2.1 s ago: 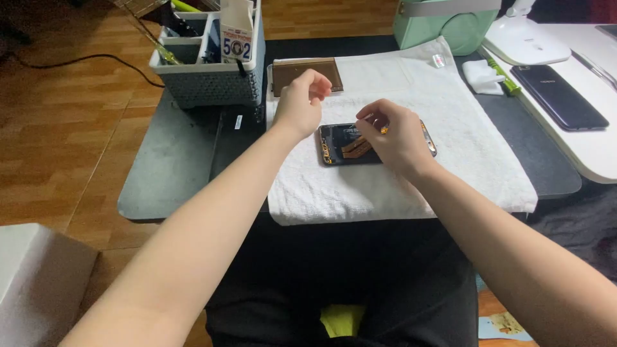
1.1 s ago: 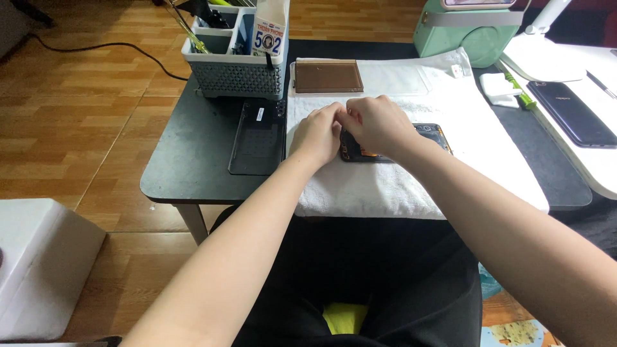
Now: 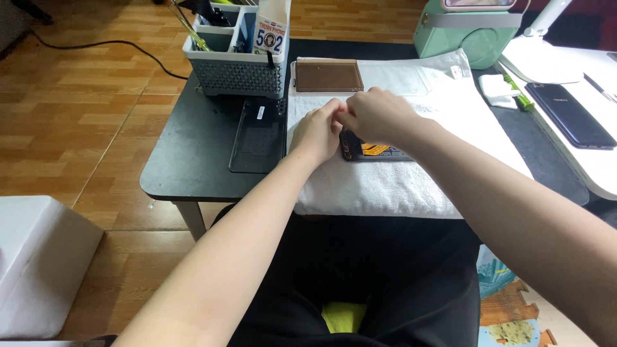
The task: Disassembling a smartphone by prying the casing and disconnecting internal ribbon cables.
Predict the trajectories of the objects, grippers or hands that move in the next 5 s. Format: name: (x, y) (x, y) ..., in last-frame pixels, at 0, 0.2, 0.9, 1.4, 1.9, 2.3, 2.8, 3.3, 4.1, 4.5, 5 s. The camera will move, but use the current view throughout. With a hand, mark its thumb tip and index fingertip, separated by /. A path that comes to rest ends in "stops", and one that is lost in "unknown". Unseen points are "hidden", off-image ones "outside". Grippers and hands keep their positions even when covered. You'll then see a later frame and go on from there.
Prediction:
left hand: (336, 126)/(345, 120) (336, 124)/(343, 119) (339, 122)/(343, 122) (333, 126)/(340, 125) (339, 129)/(341, 121) (343, 132)/(345, 114) (340, 137)/(349, 130) (349, 146)/(347, 139) (346, 145)/(353, 125) (346, 146)/(348, 135) (346, 148)/(345, 137)
right hand: (342, 114)/(353, 126) (339, 119)/(347, 124) (345, 121)/(350, 125) (339, 116)/(339, 120) (342, 111)/(338, 114) (348, 120)/(343, 111) (352, 124)/(343, 117) (344, 122)/(340, 113) (344, 121)/(325, 104) (346, 128)/(322, 99) (350, 128)/(325, 100)

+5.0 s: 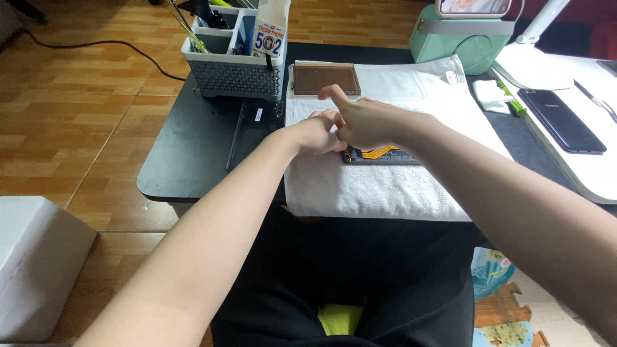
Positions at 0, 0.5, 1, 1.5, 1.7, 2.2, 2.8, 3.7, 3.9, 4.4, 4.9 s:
small metal screwdriver: hidden hidden (349, 127) (371, 132) (372, 132) (380, 128) (382, 128) (362, 136) (358, 135) hidden hidden
left hand: (342, 149)/(342, 139) (344, 149)/(342, 137) (343, 146)/(344, 139) (343, 136)/(345, 139) (342, 133)/(344, 135) (347, 79)/(351, 82) (351, 90)/(354, 96) (331, 132)/(342, 126) (332, 132)/(343, 124) (339, 135)/(346, 129) (337, 136)/(344, 129)
right hand: (347, 130)/(322, 102) (348, 128)/(327, 102) (353, 121)/(340, 107) (376, 124)/(368, 106) (376, 126)/(369, 109) (377, 120)/(371, 112) (381, 119)/(369, 114) (358, 119)/(360, 133) (356, 126)/(355, 136) (344, 127)/(353, 135) (357, 120)/(366, 140)

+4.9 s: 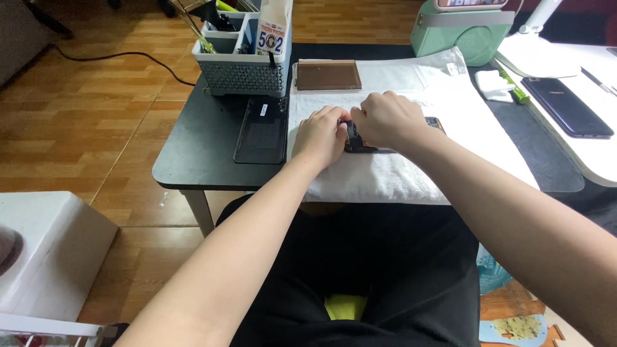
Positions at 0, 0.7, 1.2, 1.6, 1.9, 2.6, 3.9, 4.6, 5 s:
left hand: (342, 127)/(348, 120) (342, 127)/(349, 123) (342, 127)/(349, 123) (344, 128)/(349, 122) (343, 127)/(348, 121) (344, 128)/(347, 120) (343, 137)/(354, 136) stops
right hand: (359, 110)/(369, 129) (356, 114)/(366, 132) (358, 114)/(367, 126) (349, 114)/(367, 122) (354, 123)/(361, 125) (359, 127)/(354, 117) (361, 124)/(351, 110) (357, 129)/(346, 107) (361, 120)/(351, 111)

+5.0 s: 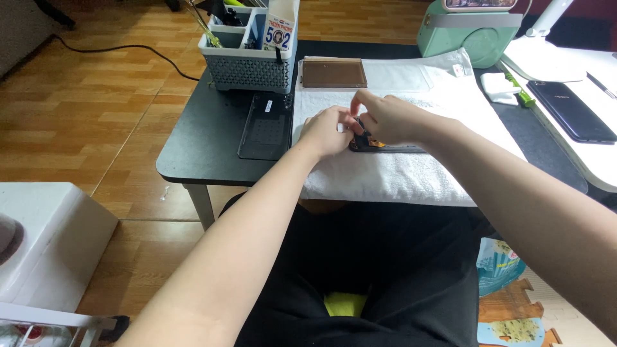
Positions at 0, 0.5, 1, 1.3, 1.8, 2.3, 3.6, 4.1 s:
small metal screwdriver: (361, 122) hidden hidden hidden (361, 123) (378, 131) (395, 117) (387, 114)
left hand: (348, 134)/(361, 136) (349, 136)/(360, 135) (349, 136)/(360, 136) (347, 135)/(360, 136) (349, 135)/(361, 135) (366, 136)/(364, 134) (359, 75)/(362, 74) (351, 76)/(357, 75)
right hand: (366, 118)/(356, 109) (363, 119)/(354, 110) (362, 116)/(358, 107) (368, 123)/(357, 108) (366, 121)/(358, 113) (388, 123)/(382, 110) (394, 111)/(388, 108) (379, 110)/(378, 119)

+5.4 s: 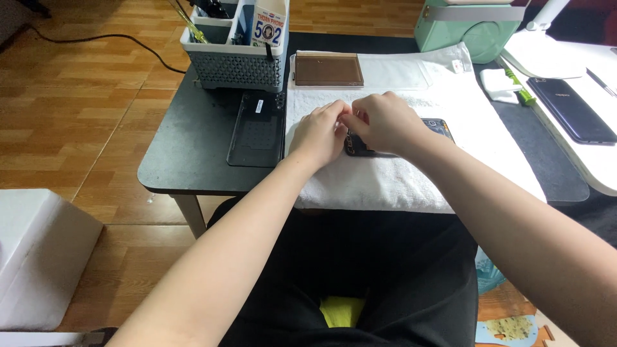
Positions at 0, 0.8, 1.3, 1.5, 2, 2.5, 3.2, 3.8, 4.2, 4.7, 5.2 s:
left hand: (342, 128)/(350, 121) (340, 127)/(347, 124) (341, 129)/(347, 125) (341, 131)/(348, 128) (348, 148)/(349, 135) stops
right hand: (346, 116)/(357, 127) (334, 123)/(350, 126) (343, 117)/(357, 129) (342, 112)/(361, 124) (355, 128)/(345, 112) (346, 125)/(341, 117) (354, 119)/(346, 112) (348, 119)/(343, 111) (353, 129)/(342, 115) (350, 124)/(342, 113) (351, 121)/(345, 115)

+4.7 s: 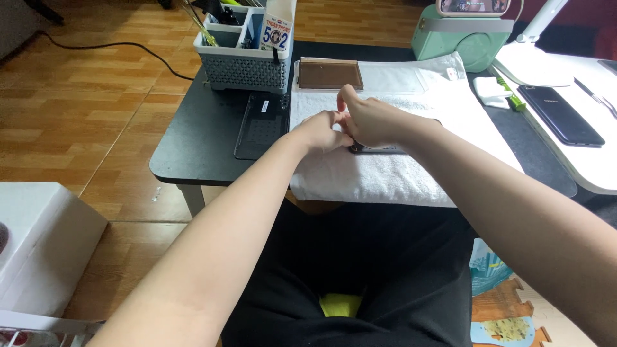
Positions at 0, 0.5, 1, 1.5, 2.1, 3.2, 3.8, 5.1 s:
paintbrush with black handle: (208, 7) (208, 7) (208, 7) (208, 7) (208, 7) outside (571, 71) (562, 43)
left hand: (352, 144)/(354, 133) (349, 144)/(351, 136) (350, 144)/(349, 136) (360, 136)/(352, 136) (353, 123)/(346, 121) outside (425, 89)/(397, 68) (364, 105)/(375, 101)
right hand: (351, 121)/(343, 112) (352, 118)/(347, 113) (351, 121)/(344, 113) (356, 108)/(351, 109) (338, 41)/(333, 55) (351, 10)/(344, 19) (580, 109)/(592, 137) unknown

